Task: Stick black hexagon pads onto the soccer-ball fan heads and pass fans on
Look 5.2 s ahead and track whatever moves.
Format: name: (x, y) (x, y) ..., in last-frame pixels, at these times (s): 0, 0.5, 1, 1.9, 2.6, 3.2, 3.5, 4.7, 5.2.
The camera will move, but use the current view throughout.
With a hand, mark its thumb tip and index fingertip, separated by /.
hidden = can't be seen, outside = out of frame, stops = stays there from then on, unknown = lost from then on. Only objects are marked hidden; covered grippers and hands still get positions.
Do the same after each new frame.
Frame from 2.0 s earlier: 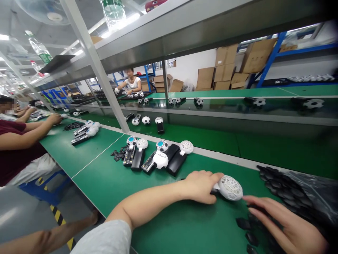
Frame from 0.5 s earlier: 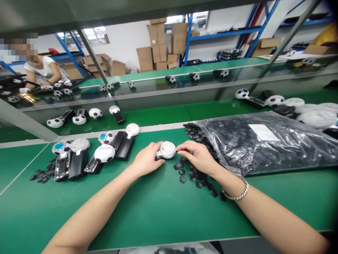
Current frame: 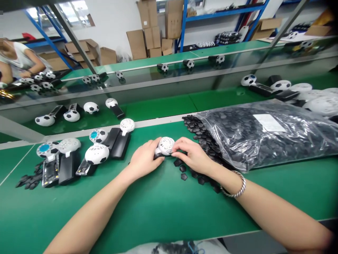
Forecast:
black hexagon pad: (173, 150) (169, 151) (168, 154) (162, 153) hidden hidden hidden hidden hidden
black hexagon pad: hidden hidden (176, 163) (175, 154) (172, 153) (162, 153) (158, 157) hidden hidden
left hand: (163, 158)/(162, 139) (168, 154)/(165, 138) (161, 153)/(168, 138) (170, 160)/(170, 138) (171, 156)/(170, 139) (163, 156)/(166, 138) (162, 160)/(169, 144) (170, 166)/(172, 145) (169, 166)/(172, 146)
right hand: (174, 152)/(173, 155) (172, 152)/(173, 149) (178, 163)/(177, 161) (178, 154)/(177, 155) (174, 152)/(176, 153) (174, 163)/(174, 162) (179, 163)/(176, 162) (174, 159)/(171, 160) (172, 160)/(174, 163)

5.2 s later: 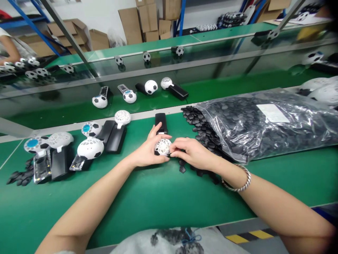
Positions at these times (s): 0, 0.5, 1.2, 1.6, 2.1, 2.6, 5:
soccer-ball fan with black handle: (163, 142) (163, 142) (161, 137) (164, 141) (166, 141) (167, 142) (158, 128)
black hexagon pad: hidden hidden (178, 147) (175, 143) (173, 146) (168, 150) hidden
left hand: (167, 159)/(171, 139) (167, 156)/(171, 142) (157, 152)/(165, 135) (161, 154)/(167, 141) (164, 154)/(168, 136) (167, 155)/(170, 136) outside
right hand: (171, 153)/(172, 156) (168, 152)/(171, 150) (179, 148)/(177, 148) (177, 145)/(173, 142) (176, 147)/(172, 145) (172, 150)/(168, 150) (152, 110)/(157, 114)

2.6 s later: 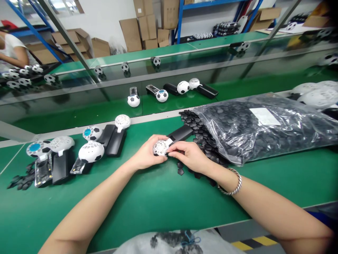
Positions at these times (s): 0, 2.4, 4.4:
soccer-ball fan with black handle: (165, 145) (157, 131) (226, 71)
soccer-ball fan with black handle: hidden (19, 120) (134, 138)
left hand: (166, 158)/(169, 140) outside (123, 141)/(115, 119)
right hand: (170, 153)/(167, 153) (151, 114)/(156, 118) (232, 72)/(230, 62)

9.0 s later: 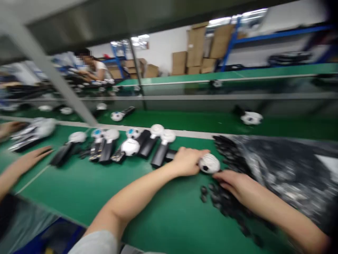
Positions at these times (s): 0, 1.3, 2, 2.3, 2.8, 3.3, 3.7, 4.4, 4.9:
black hexagon pad: hidden hidden (211, 181) (214, 174) (215, 170) (212, 173) (208, 172) hidden hidden
left hand: (198, 167)/(211, 153) (214, 180)/(215, 160) (201, 176)/(211, 160) (199, 177)/(212, 163) (200, 178)/(213, 165) (199, 178)/(214, 168) (207, 179)/(213, 167) (199, 173)/(207, 159) (192, 174)/(204, 161)
right hand: (223, 180)/(217, 182) (215, 176)/(222, 171) (220, 186)/(213, 187) (220, 177)/(211, 173) (218, 172)/(212, 169) (216, 174)/(210, 175) (208, 173)/(210, 167) (206, 180)/(212, 180) (209, 184)/(206, 183)

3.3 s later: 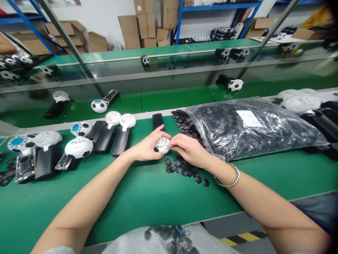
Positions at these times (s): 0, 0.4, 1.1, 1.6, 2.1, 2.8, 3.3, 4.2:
black hexagon pad: hidden hidden hidden (168, 154) (165, 146) stops
left hand: (161, 155)/(172, 141) (168, 153)/(171, 141) (161, 151)/(166, 136) (155, 154)/(164, 138) (159, 152)/(163, 139) (162, 150)/(163, 138) (160, 151)/(164, 140) (158, 152)/(162, 137)
right hand: (173, 147)/(169, 149) (167, 148)/(167, 142) (167, 154)/(172, 153) (170, 157)/(168, 157) (167, 145)/(164, 147) (162, 146)/(164, 145) (162, 147)/(165, 146) (168, 147)/(165, 149)

